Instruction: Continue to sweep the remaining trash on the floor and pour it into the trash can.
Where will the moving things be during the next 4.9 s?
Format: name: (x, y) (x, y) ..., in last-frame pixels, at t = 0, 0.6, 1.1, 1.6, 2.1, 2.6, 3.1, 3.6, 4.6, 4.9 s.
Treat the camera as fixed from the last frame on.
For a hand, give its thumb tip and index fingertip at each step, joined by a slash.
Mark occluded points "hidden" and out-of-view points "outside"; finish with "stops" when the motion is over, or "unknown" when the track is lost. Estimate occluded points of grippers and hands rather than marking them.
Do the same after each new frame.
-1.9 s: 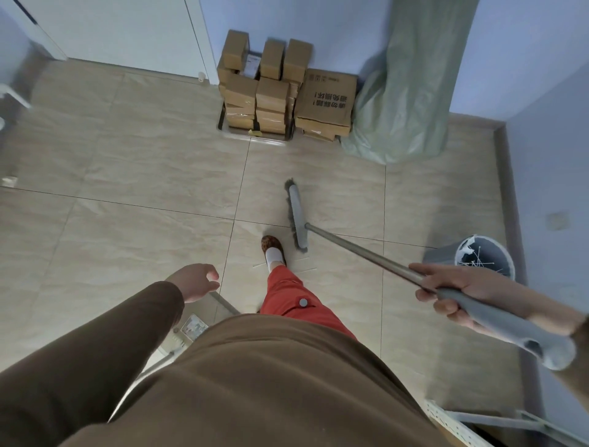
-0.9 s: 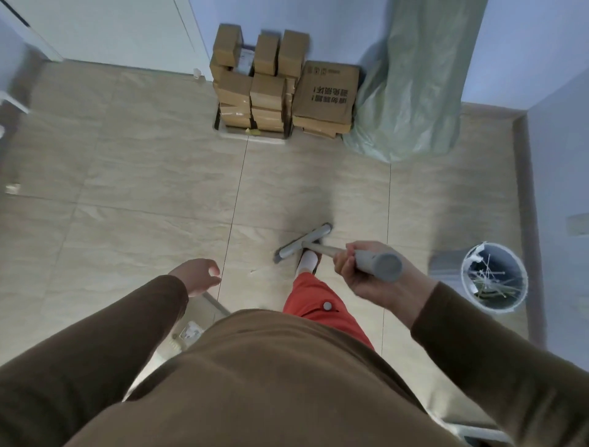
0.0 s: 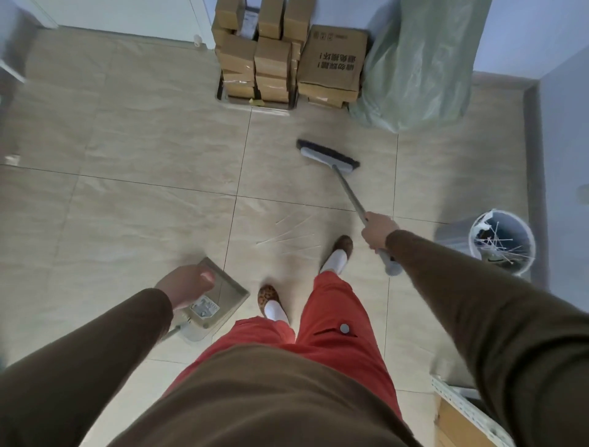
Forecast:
gray long-handled broom: (351, 196) (408, 260) (386, 281) (323, 318) (304, 172) (241, 225) (302, 287) (307, 353) (306, 305) (289, 403)
translucent long-handled dustpan: (208, 304) (208, 304) (208, 304) (208, 304) (208, 304) (208, 304) (208, 304) (197, 309) (236, 284) (236, 286)
bunch of thin white stick scraps: (281, 236) (281, 236) (281, 236) (279, 246) (276, 241) (276, 241) (276, 241) (276, 241) (276, 241) (243, 287)
left hand: (211, 281)/(213, 281) (259, 308)/(260, 306) (248, 352)/(249, 348) (217, 359)/(220, 353) (190, 368)/(195, 362) (172, 365)/(177, 360) (76, 411)/(78, 383) outside/(19, 444) (167, 314)/(161, 318) (162, 329)/(158, 333)
right hand: (370, 232)/(366, 226) (434, 330)/(429, 303) (370, 334)/(374, 311) (337, 370)/(338, 344) (304, 201)/(308, 189) (297, 257)/(279, 240) (398, 332)/(366, 303) (341, 418)/(336, 388) (320, 356)/(320, 333) outside/(321, 423)

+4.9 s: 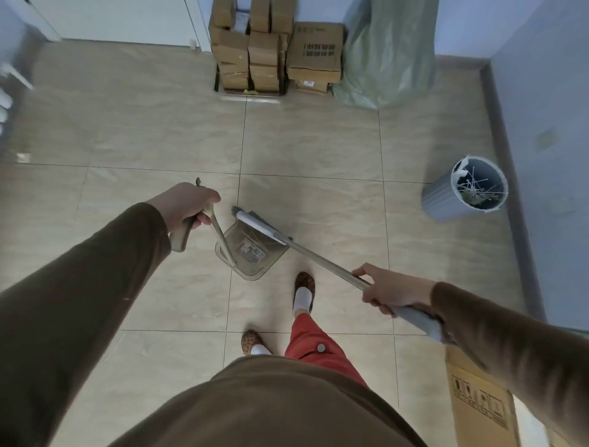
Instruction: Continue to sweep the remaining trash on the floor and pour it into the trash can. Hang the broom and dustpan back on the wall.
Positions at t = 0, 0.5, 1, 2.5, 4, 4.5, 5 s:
gray long-handled broom: (324, 264) (302, 273) (354, 286) (501, 335) (528, 215) outside outside
translucent long-handled dustpan: (248, 249) (247, 252) (253, 243) (495, 140) (395, 111) (401, 119) (470, 69)
bunch of thin white stick scraps: (257, 244) (252, 250) (255, 244) (481, 187) (481, 187) (481, 187) hidden
left hand: (218, 200)/(213, 208) (202, 239)/(193, 247) (213, 265)/(217, 254) (508, 266)/(523, 260) (504, 88)/(508, 80) outside outside
right hand: (367, 296)/(353, 277) (325, 308)/(319, 288) (384, 345)/(381, 320) (521, 377)/(531, 386) (568, 221)/(572, 225) outside outside

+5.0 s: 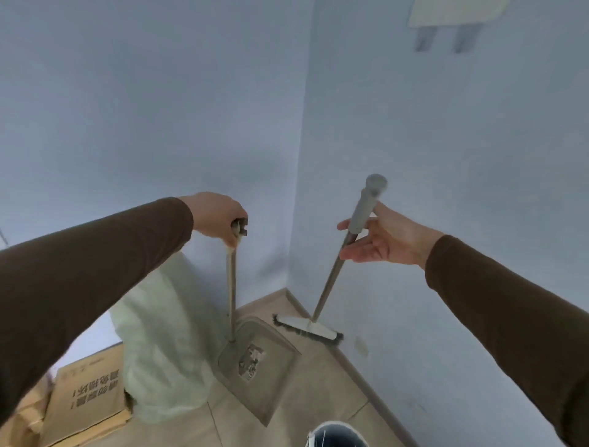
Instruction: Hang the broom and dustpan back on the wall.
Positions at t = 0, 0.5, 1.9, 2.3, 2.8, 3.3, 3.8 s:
gray long-handled broom: (337, 267) (382, 170) (422, 133) (429, 124) stops
translucent long-handled dustpan: (250, 359) (282, 174) (352, 118) (367, 108) (388, 117) (388, 120) (385, 132)
left hand: (236, 245)/(236, 235) (297, 146)/(289, 134) (364, 104)/(363, 99) (387, 76)/(386, 71) (400, 81)/(396, 76) (401, 100)/(402, 99) (400, 112)/(403, 102)
right hand: (363, 193)/(341, 229) (395, 105)/(396, 121) (436, 89)/(441, 106) (361, 122)/(367, 123) (384, 115)/(385, 122) (387, 117)/(384, 122) (384, 129)/(391, 125)

